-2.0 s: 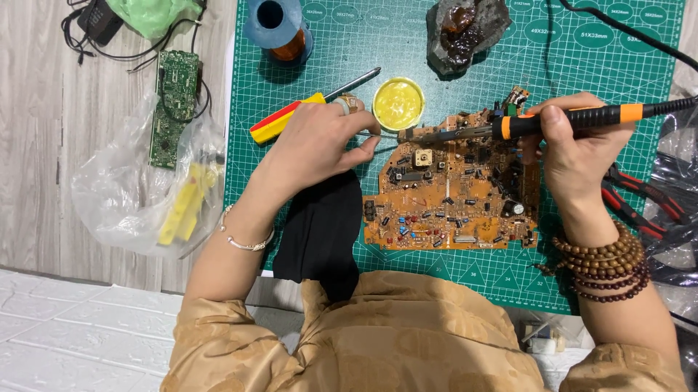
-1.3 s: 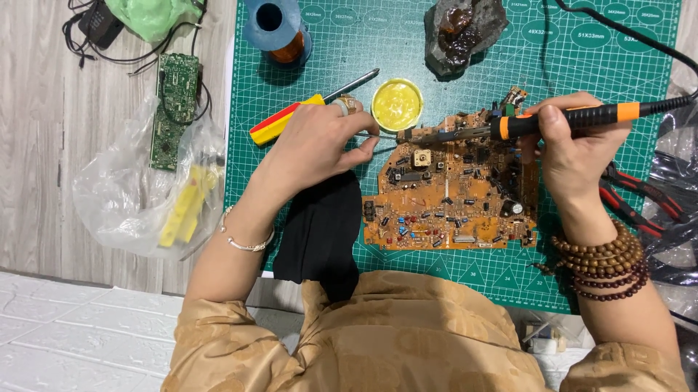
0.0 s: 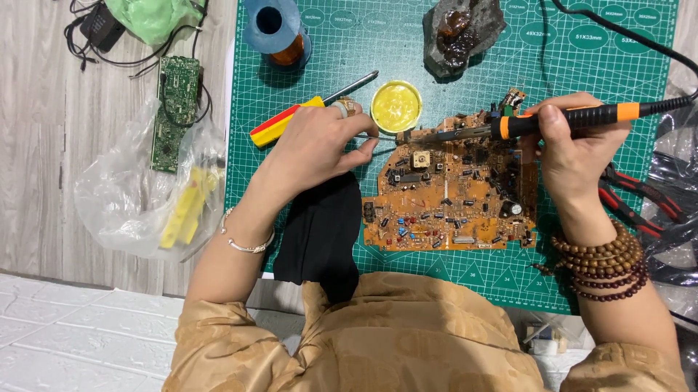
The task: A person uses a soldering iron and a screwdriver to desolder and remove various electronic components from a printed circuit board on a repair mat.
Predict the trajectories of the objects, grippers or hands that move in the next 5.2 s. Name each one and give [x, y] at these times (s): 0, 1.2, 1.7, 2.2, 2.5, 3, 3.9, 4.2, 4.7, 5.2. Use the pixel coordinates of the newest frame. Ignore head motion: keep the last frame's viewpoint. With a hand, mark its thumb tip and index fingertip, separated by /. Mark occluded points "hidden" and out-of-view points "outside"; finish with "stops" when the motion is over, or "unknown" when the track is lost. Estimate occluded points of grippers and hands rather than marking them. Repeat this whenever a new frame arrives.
black and orange soldering iron: [525, 126] [528, 121] [528, 122] [529, 120] [529, 120] [530, 119] [543, 114] [540, 116] stops
metal tweezers: [369, 135] [371, 135] [371, 135] [371, 134] [372, 134] [372, 134] [378, 134] [378, 134] [372, 118] [378, 112]
left hand: [369, 142]/[365, 134] [370, 143]/[366, 132] [370, 143]/[366, 133] [369, 141]/[368, 132] [370, 142]/[367, 131] [370, 143]/[367, 130] [372, 139]/[367, 131] [372, 140]/[366, 133] [371, 124]/[364, 111] [375, 114]/[370, 107]
right hand: [544, 107]/[538, 111] [547, 102]/[543, 108] [546, 102]/[542, 106] [547, 102]/[544, 105] [547, 102]/[544, 105] [547, 101]/[546, 106] [569, 92]/[559, 102] [561, 95]/[559, 100] [561, 96]/[558, 103] [558, 89]/[554, 99]

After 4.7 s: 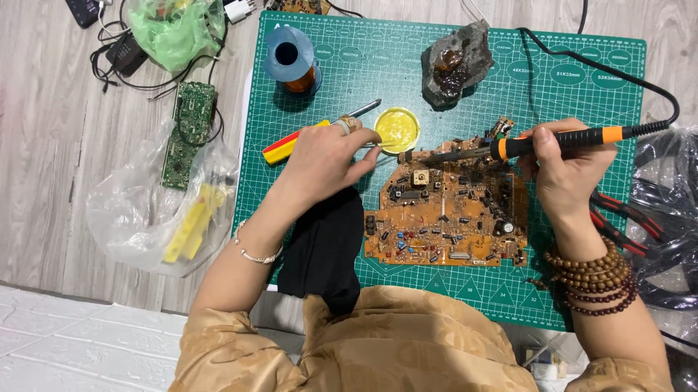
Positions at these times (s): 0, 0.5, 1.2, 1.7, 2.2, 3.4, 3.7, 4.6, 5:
metal tweezers: [375, 144] [381, 140] [382, 142] [379, 139] [376, 137] [347, 111] [351, 107] [343, 104] [343, 104]
left hand: [374, 149]/[369, 138] [378, 141]/[374, 135] [377, 144]/[374, 135] [373, 142]/[370, 134] [372, 139]/[367, 132] [339, 115]/[334, 108] [349, 112]/[349, 106] [417, 340]/[434, 345] [337, 238]/[345, 241]

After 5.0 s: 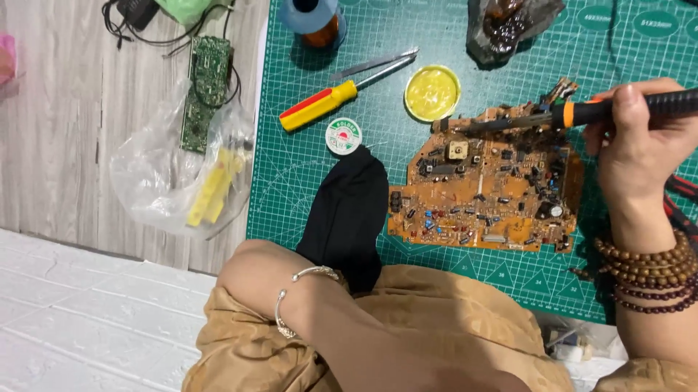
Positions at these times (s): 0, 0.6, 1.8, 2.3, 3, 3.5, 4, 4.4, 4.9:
metal tweezers: [376, 62] [376, 62] [377, 66] [374, 71] [402, 75] [414, 99] stops
left hand: [362, 209]/[370, 213] [461, 377]/[478, 387] [365, 60]/[362, 57] [361, 78]/[355, 75] [385, 78]/[392, 66] [396, 103]/[404, 88] stops

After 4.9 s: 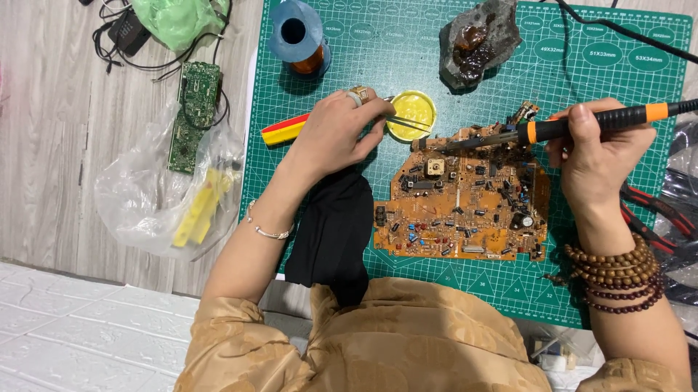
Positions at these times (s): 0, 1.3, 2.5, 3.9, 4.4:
black and orange soldering iron: [550, 130] [551, 127] [556, 125] [563, 111] [569, 108]
metal tweezers: [396, 119] [391, 126] [374, 100] [376, 108] [375, 108]
left hand: [379, 124]/[387, 112] [384, 131]/[389, 122] [364, 104]/[365, 94] [372, 113]/[372, 102] [367, 115]/[369, 102]
right hand: [576, 106]/[568, 120] [577, 105]/[567, 118] [585, 99]/[575, 117] [596, 90]/[580, 106] [603, 86]/[584, 101]

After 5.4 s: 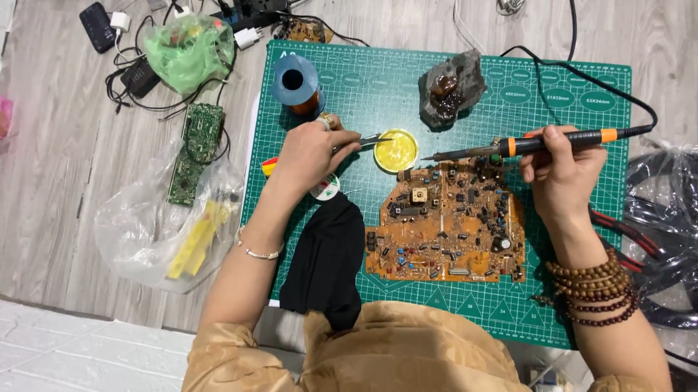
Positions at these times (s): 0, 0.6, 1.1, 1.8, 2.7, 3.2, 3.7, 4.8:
black and orange soldering iron: [525, 145] [525, 145] [525, 145] [524, 152] [509, 160] stops
metal tweezers: [363, 142] [366, 149] [369, 154] [378, 167] stops
left hand: [356, 145]/[356, 136] [358, 152]/[358, 143] [361, 154]/[361, 147] [376, 169]/[372, 164] [382, 176]/[374, 173] stops
right hand: [548, 128]/[535, 137] [547, 127]/[535, 138] [549, 128]/[538, 136] [550, 134]/[540, 143] [532, 143]/[524, 150] [533, 143]/[525, 150] [535, 145]/[528, 152] [534, 147]/[526, 156]

